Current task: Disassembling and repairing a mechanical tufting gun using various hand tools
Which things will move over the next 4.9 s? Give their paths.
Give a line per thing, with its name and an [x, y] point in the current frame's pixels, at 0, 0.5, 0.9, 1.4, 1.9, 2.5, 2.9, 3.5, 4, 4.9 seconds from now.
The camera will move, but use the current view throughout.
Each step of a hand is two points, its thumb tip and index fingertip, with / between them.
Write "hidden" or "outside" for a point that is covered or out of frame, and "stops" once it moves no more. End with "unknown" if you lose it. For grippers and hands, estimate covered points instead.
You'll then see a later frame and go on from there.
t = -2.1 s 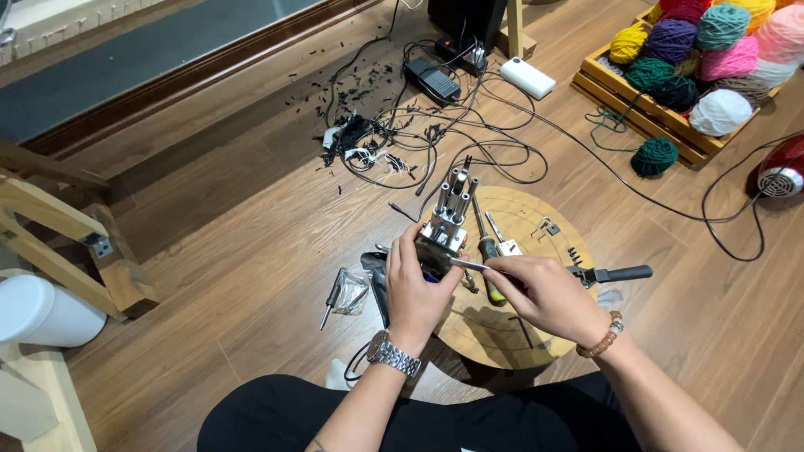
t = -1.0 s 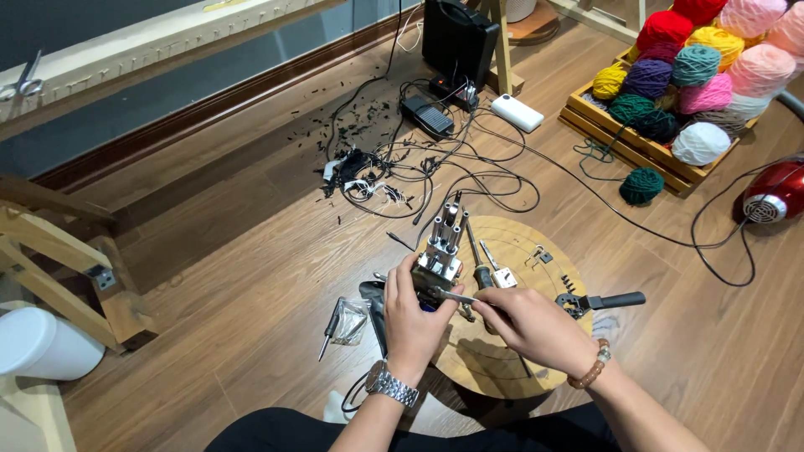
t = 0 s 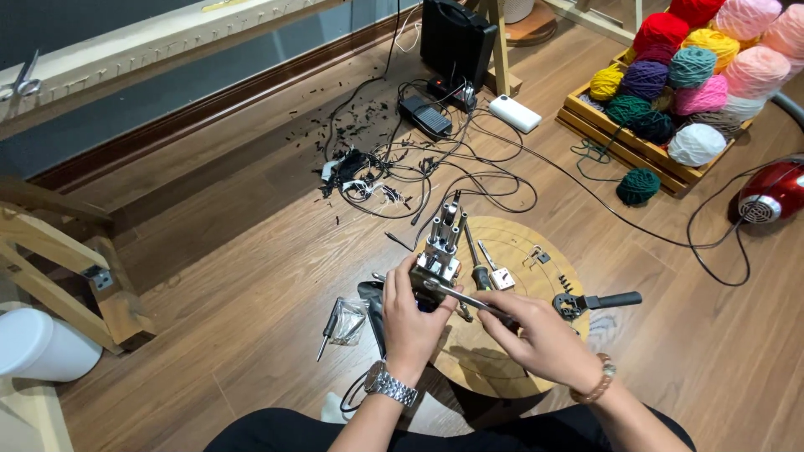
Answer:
silver open-end wrench: [470, 301] [493, 294] [468, 321] [473, 302] [481, 313] [478, 290] [475, 289] [478, 284] [477, 296] [483, 284]
left hand: [458, 290]/[416, 257] [461, 307]/[402, 263] [440, 334]/[399, 312] [420, 337]/[406, 317] stops
right hand: [480, 318]/[467, 301] [496, 309]/[486, 308] [477, 335]/[475, 323] [493, 318]/[484, 318] [490, 321]/[501, 335] [489, 303]/[484, 297] [486, 306]/[482, 295] [488, 300]/[485, 292] [486, 310]/[490, 313] [493, 295]/[486, 291]

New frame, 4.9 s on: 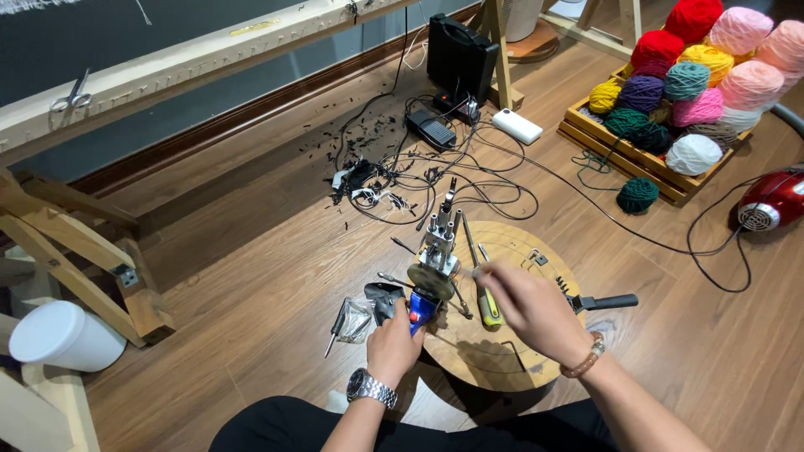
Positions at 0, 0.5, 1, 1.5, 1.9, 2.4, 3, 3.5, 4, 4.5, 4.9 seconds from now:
silver open-end wrench: [475, 272] [464, 302] [467, 300] [472, 293] [478, 275] [475, 277] [477, 277] [528, 234] [464, 195] [462, 183] [509, 136]
metal slider block with scissor rod: [443, 217] [443, 217] [445, 216] [445, 217] [445, 218] [445, 215] [446, 213] [445, 213] [442, 214] [448, 213] [479, 155]
left hand: [420, 330]/[406, 312] [422, 330]/[406, 311] [422, 330]/[406, 312] [422, 331]/[406, 307] [422, 331]/[406, 310] [421, 330]/[405, 309] [422, 329]/[405, 303] [434, 281]/[409, 251] [459, 283]/[414, 255] [452, 269]/[425, 257] [451, 272]/[420, 253]
right hand: [483, 282]/[479, 280] [475, 311]/[475, 312] [479, 308]/[476, 307] [472, 304]/[472, 303] [486, 286]/[478, 279] [479, 289]/[477, 283] [483, 288]/[479, 278] [506, 264]/[500, 257] [440, 253]/[455, 221] [457, 244]/[459, 204] [472, 196]/[505, 175]

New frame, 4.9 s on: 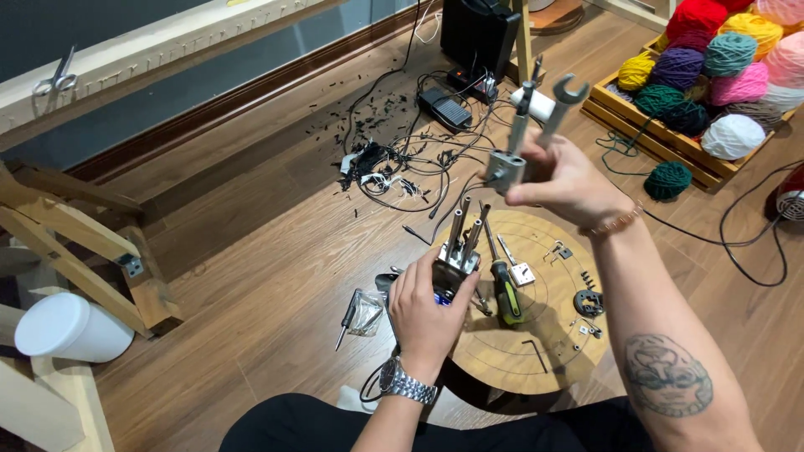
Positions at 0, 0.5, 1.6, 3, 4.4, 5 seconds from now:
silver open-end wrench: [553, 123] [628, 281] [580, 322] [571, 323] stops
metal slider block with scissor rod: [514, 144] [555, 295] [535, 322] [543, 321] [549, 327] [555, 332]
left hand: [476, 275]/[441, 252] [566, 328]/[544, 286] [532, 323]/[538, 310] [551, 339]/[549, 317] [552, 348]/[553, 318] [555, 355]/[555, 322]
right hand: [506, 193]/[543, 167] [556, 326]/[606, 308] [577, 337]/[570, 324] [559, 328]/[550, 317] [553, 337]/[555, 331] [560, 342]/[564, 335]

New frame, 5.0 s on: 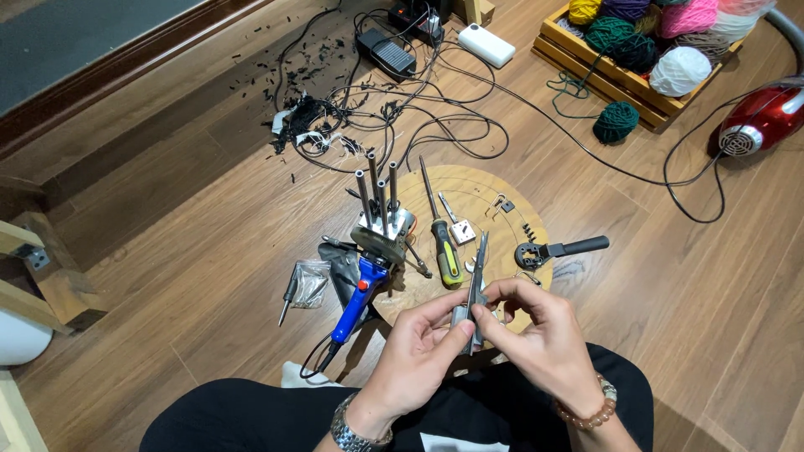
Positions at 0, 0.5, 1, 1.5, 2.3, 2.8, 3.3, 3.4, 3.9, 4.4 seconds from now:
metal slider block with scissor rod: [472, 301] [469, 297] [470, 300] [471, 301] [473, 302] [470, 306] [443, 302] stops
left hand: [471, 326]/[475, 289] [466, 321]/[472, 284] [467, 325]/[472, 286] [468, 326]/[472, 285] [471, 329]/[471, 284] [469, 332]/[471, 291] [444, 310]/[449, 291] [446, 310]/[451, 293] [443, 316]/[459, 312] [442, 313]/[455, 314]
right hand: [476, 312]/[482, 303] [487, 312]/[481, 286] [485, 314]/[483, 291] [485, 316]/[482, 292] [484, 317]/[483, 296] [480, 321]/[479, 302] [533, 268]/[530, 263] [531, 270]/[527, 266] [475, 308]/[471, 300] [479, 253]/[479, 244]

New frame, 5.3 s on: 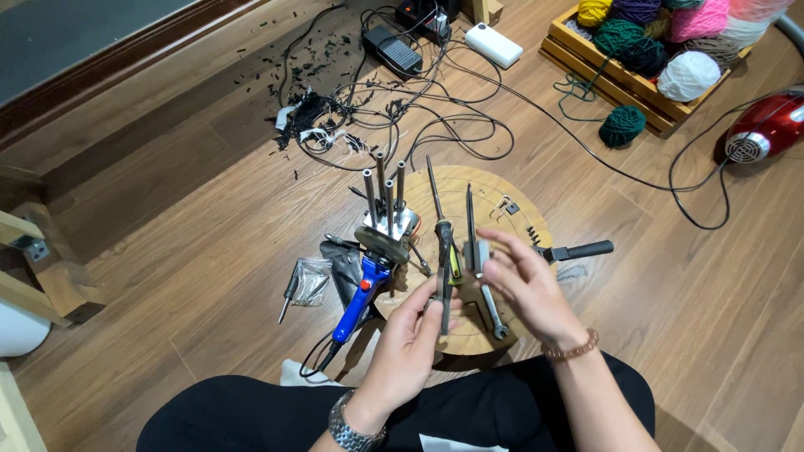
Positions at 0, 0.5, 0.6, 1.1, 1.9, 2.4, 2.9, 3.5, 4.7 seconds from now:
metal slider block with scissor rod: [445, 296] [450, 308] [452, 309] [460, 313] [468, 320] [476, 315] [482, 318] [492, 325] [483, 314]
square metal block with needle: [476, 254] [470, 284] [471, 287] [476, 290] [482, 292] [494, 286] [517, 295] [528, 303] [497, 288]
left hand: [442, 303]/[453, 275] [469, 321]/[453, 283] [471, 322]/[456, 286] [476, 325]/[459, 293] [483, 331]/[470, 300] [484, 340]/[470, 309] [482, 345]/[474, 316] [493, 353]/[485, 322] [484, 340]/[474, 311]
right hand: [485, 266]/[476, 234] [478, 302]/[473, 254] [478, 302]/[474, 256] [487, 304]/[479, 259] [499, 307]/[488, 261] [510, 304]/[502, 255] [534, 281]/[524, 274] [545, 296]/[533, 289] [497, 306]/[484, 261]

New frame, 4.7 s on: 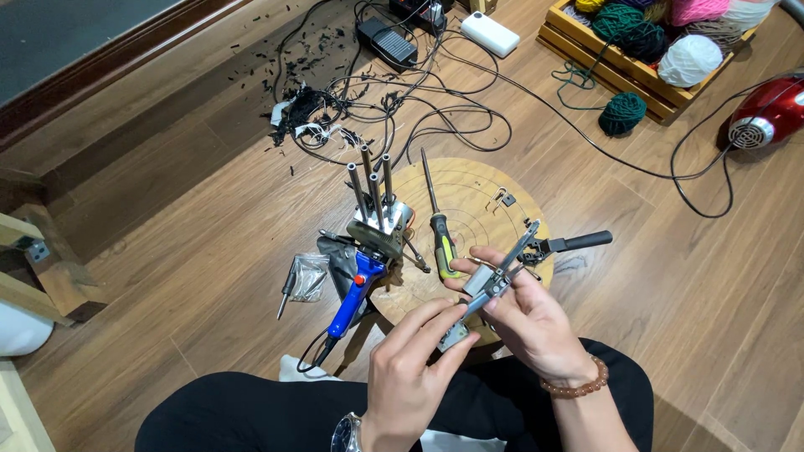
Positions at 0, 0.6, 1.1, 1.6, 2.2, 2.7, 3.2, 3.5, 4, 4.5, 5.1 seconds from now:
square metal block with needle: [487, 281] [482, 286] [483, 289] [483, 289] [474, 296] [471, 296] [469, 298] [469, 298] [465, 300] stops
left hand: [474, 334]/[463, 306] [472, 330]/[462, 305] [476, 332]/[465, 304] [477, 335]/[447, 296] [476, 332]/[444, 294] [476, 328]/[443, 295] stops
right hand: [488, 300]/[475, 254] [487, 303]/[472, 254] [488, 307]/[473, 258] [488, 309]/[473, 258] [477, 315]/[460, 269] [476, 314]/[454, 271] [476, 317]/[453, 272] [476, 314]/[451, 272] [474, 313]/[442, 280] [473, 315]/[440, 283] [475, 315]/[439, 287]

